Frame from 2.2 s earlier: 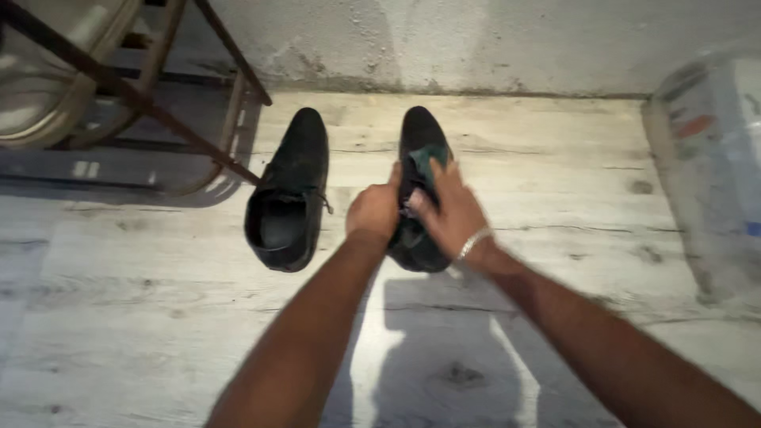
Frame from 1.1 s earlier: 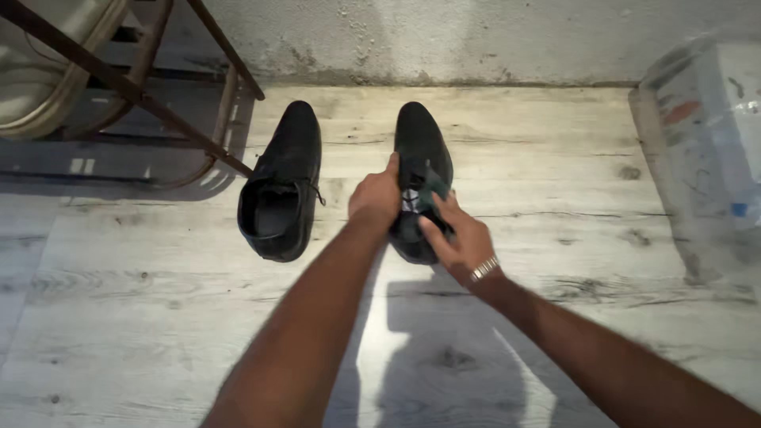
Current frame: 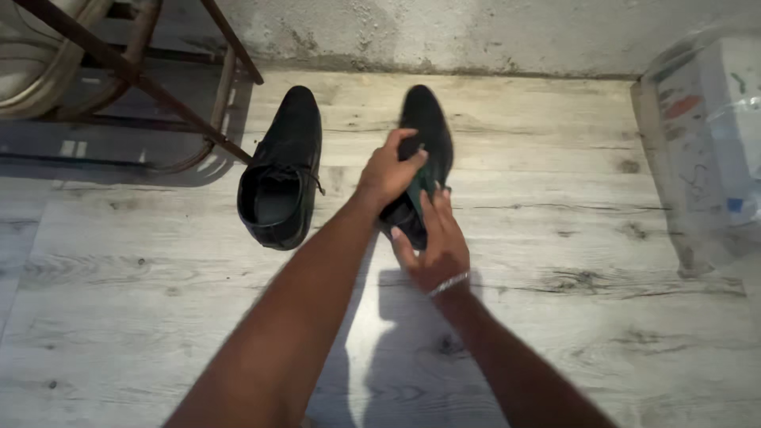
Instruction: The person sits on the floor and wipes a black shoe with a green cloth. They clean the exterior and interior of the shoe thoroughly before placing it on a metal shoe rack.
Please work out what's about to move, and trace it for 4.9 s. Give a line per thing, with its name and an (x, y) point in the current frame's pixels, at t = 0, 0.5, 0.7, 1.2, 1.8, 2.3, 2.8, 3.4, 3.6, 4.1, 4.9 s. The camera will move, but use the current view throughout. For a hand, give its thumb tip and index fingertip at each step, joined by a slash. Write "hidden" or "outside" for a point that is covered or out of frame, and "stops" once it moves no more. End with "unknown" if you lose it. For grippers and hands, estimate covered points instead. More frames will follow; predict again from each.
black leather shoe: (420, 165) (424, 157) (417, 159) (410, 162) (406, 154) (400, 154) (399, 147) (388, 139) (378, 140) (370, 137) (378, 140)
green cloth: (423, 185) (419, 164) (412, 201) (399, 214) (417, 190) (408, 165) (422, 167) (448, 194) (451, 194) (410, 171) (420, 168)
left hand: (427, 152)/(413, 131) (400, 125)/(408, 125) (402, 129)/(403, 127) (407, 144)/(394, 125) (404, 143)/(381, 120) (405, 141)/(383, 119) (407, 153)/(389, 117) (445, 191)/(428, 187) (433, 189)/(428, 180) (385, 150)/(412, 179) (399, 140)/(411, 179)
right hand: (396, 233)/(427, 192) (389, 231)/(421, 180) (380, 234)/(408, 207) (386, 245)/(402, 212) (404, 234)/(421, 186) (402, 234)/(411, 177) (409, 226)/(419, 168) (434, 204)/(448, 191) (461, 184)/(457, 174) (392, 210)/(411, 170) (384, 225)/(420, 169)

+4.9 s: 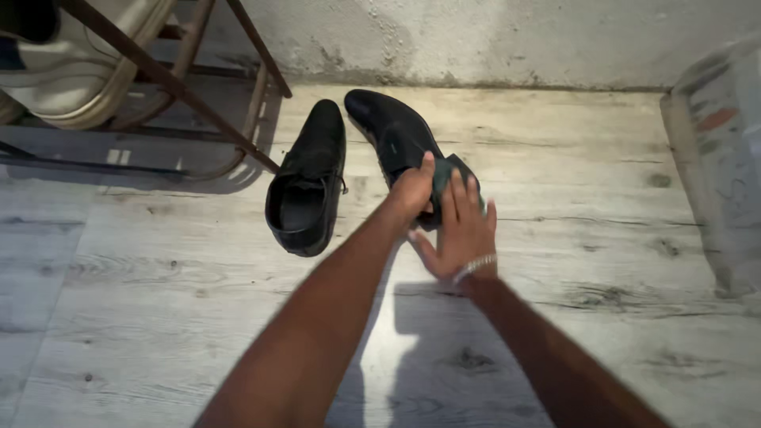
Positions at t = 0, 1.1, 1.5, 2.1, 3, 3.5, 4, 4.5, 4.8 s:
black leather shoe: (407, 151) (409, 153) (409, 155) (432, 144) (432, 141) (438, 146) (456, 125) (461, 122) (477, 121)
green cloth: (449, 180) (474, 191) (469, 189) (503, 175) (520, 167) (496, 157) (519, 118) (519, 111) (565, 103)
left hand: (428, 152)/(437, 191) (428, 169)/(406, 180) (425, 176)/(399, 186) (497, 160)/(486, 138) (456, 157)/(459, 149) (470, 179)/(471, 161) (496, 139)/(515, 130) (501, 136)/(515, 118) (529, 117)/(536, 93)
right hand: (411, 235)/(448, 181) (496, 183)/(490, 172) (485, 179)/(486, 167) (515, 178)/(513, 161) (523, 155)/(535, 145) (502, 160)/(502, 129) (516, 153)/(510, 107) (523, 148)/(507, 107) (573, 118)/(577, 72)

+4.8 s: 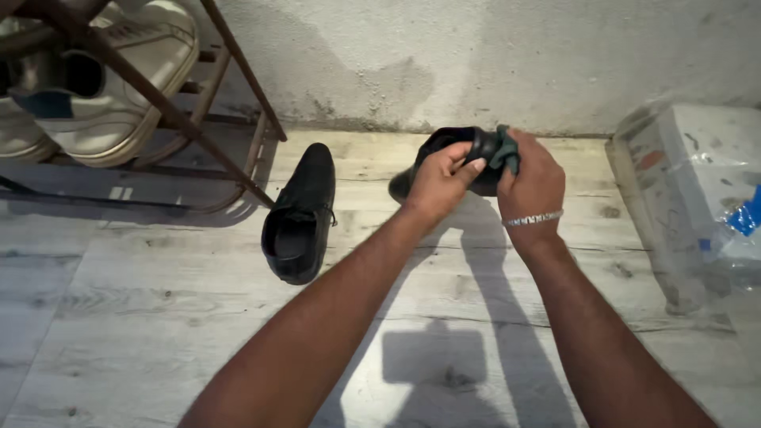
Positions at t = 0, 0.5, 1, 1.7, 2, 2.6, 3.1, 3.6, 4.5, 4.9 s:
black leather shoe: (447, 165) (440, 180) (438, 176) (426, 172) (424, 178) (419, 181) (431, 183) (422, 187) (430, 219) (424, 219)
green cloth: (504, 151) (496, 170) (513, 163) (485, 139) (489, 147) (479, 145) (513, 160) (479, 162) (467, 173) (458, 170)
left hand: (484, 162)/(489, 145) (466, 169)/(461, 157) (477, 160)/(463, 151) (475, 174)/(482, 148) (482, 175)/(492, 146) (453, 121)/(456, 163) (461, 128)/(475, 164) (465, 127)/(482, 160) (437, 126)/(474, 168) (427, 124)/(464, 166)
right hand: (511, 162)/(510, 131) (504, 170)/(495, 141) (518, 175)/(510, 140) (490, 165)/(479, 131) (490, 154)/(488, 127) (488, 167)/(485, 133) (509, 165)/(507, 166) (489, 168)/(483, 149) (478, 183)/(475, 160) (471, 181)/(470, 157)

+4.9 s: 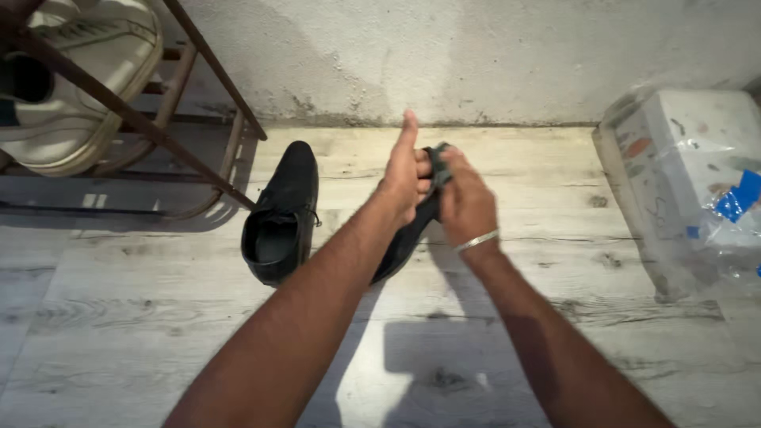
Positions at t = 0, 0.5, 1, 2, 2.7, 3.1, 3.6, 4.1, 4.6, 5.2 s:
black leather shoe: (407, 219) (400, 224) (398, 220) (387, 225) (378, 239) (386, 252) (393, 264) (406, 271) (409, 273) (413, 266)
green cloth: (440, 165) (429, 181) (452, 178) (420, 187) (431, 216) (432, 208) (429, 196) (429, 194) (427, 199) (422, 199)
left hand: (404, 116)/(447, 159) (407, 124)/(439, 171) (407, 126)/(416, 166) (402, 132)/(414, 173) (415, 224)/(407, 209) (418, 221)/(411, 206) (420, 223)/(411, 210) (414, 212)/(407, 210) (420, 211)/(413, 206) (418, 212)/(415, 207)
right hand: (454, 176)/(452, 150) (446, 184)/(446, 157) (449, 181)/(450, 184) (430, 195)/(432, 177) (434, 223)/(432, 208) (437, 221)/(439, 198) (435, 202)/(435, 186) (433, 198)/(434, 187) (430, 200)/(430, 187) (422, 210)/(435, 195)

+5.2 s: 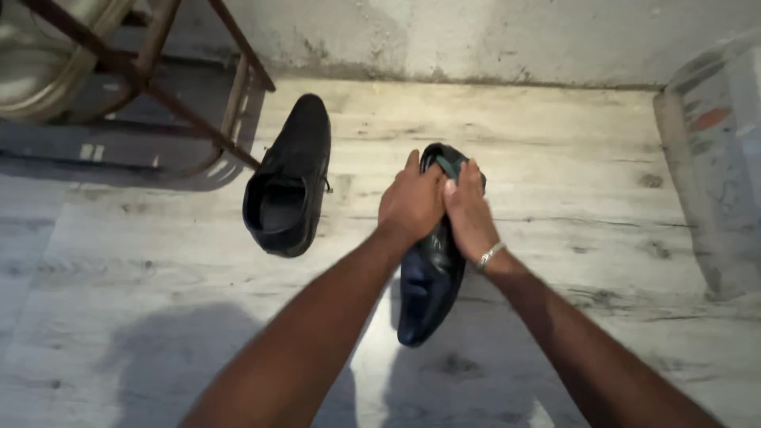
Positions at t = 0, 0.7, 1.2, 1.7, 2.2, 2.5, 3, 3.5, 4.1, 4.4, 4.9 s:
black leather shoe: (435, 244) (445, 245) (449, 249) (455, 249) (436, 244) (434, 237) (429, 211) (437, 219) stops
green cloth: (449, 168) (444, 139) (455, 147) (443, 150) (438, 152) (447, 163) (434, 136) (456, 137) (427, 124) (430, 155) (443, 189)
left hand: (446, 183)/(442, 176) (460, 196)/(454, 165) (462, 211)/(450, 159) (453, 193)/(423, 161) (434, 177)/(435, 172) (438, 167)/(438, 170) (425, 145)/(427, 143) (445, 169)/(447, 164) (425, 175)/(433, 163) (433, 175)/(438, 168) (436, 182)/(442, 175)
right hand: (450, 181)/(465, 163) (450, 139)/(448, 150) (449, 149)/(455, 156) (443, 158)/(462, 133) (434, 169)/(452, 140) (438, 194)/(456, 163) (433, 159)/(449, 137) (447, 155)/(470, 140) (423, 143)/(449, 118) (432, 178)/(455, 147) (430, 226)/(460, 183)

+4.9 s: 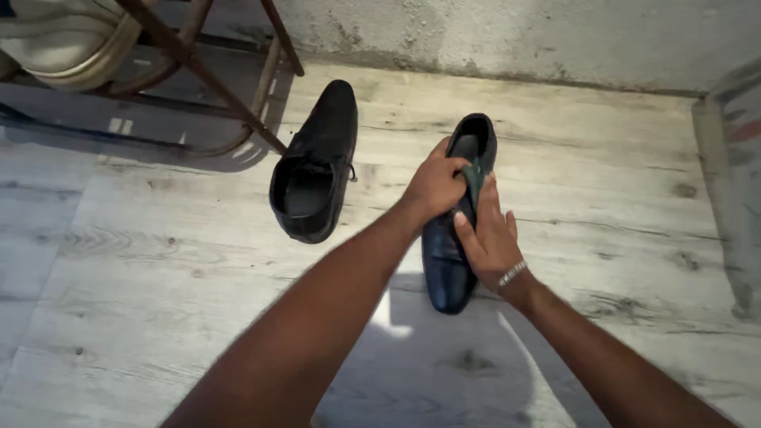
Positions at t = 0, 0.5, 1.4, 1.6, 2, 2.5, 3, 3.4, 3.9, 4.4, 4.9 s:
black leather shoe: (458, 214) (448, 207) (432, 217) (422, 209) (441, 196) (430, 203) (446, 190) (447, 189) stops
green cloth: (473, 181) (447, 194) (502, 173) (489, 176) (481, 180) (465, 177) (468, 184) (464, 191) (508, 167) (524, 167) (500, 191)
left hand: (465, 174)/(471, 167) (452, 164)/(452, 152) (463, 185)/(447, 188) (445, 174)/(442, 164) (461, 161)/(446, 141) (450, 168)/(440, 148) (457, 155)/(454, 148) (458, 154)/(456, 151) (459, 154)/(457, 152) (459, 157)/(454, 155) (460, 157)/(449, 148)
right hand: (458, 217)/(490, 177) (432, 233)/(460, 189) (496, 202)/(500, 177) (489, 210)/(490, 183) (491, 209)/(477, 185) (486, 195)/(474, 179) (475, 215)/(470, 194) (482, 204)/(473, 191) (526, 181)/(521, 162) (525, 189)/(525, 171) (524, 173)/(516, 173)

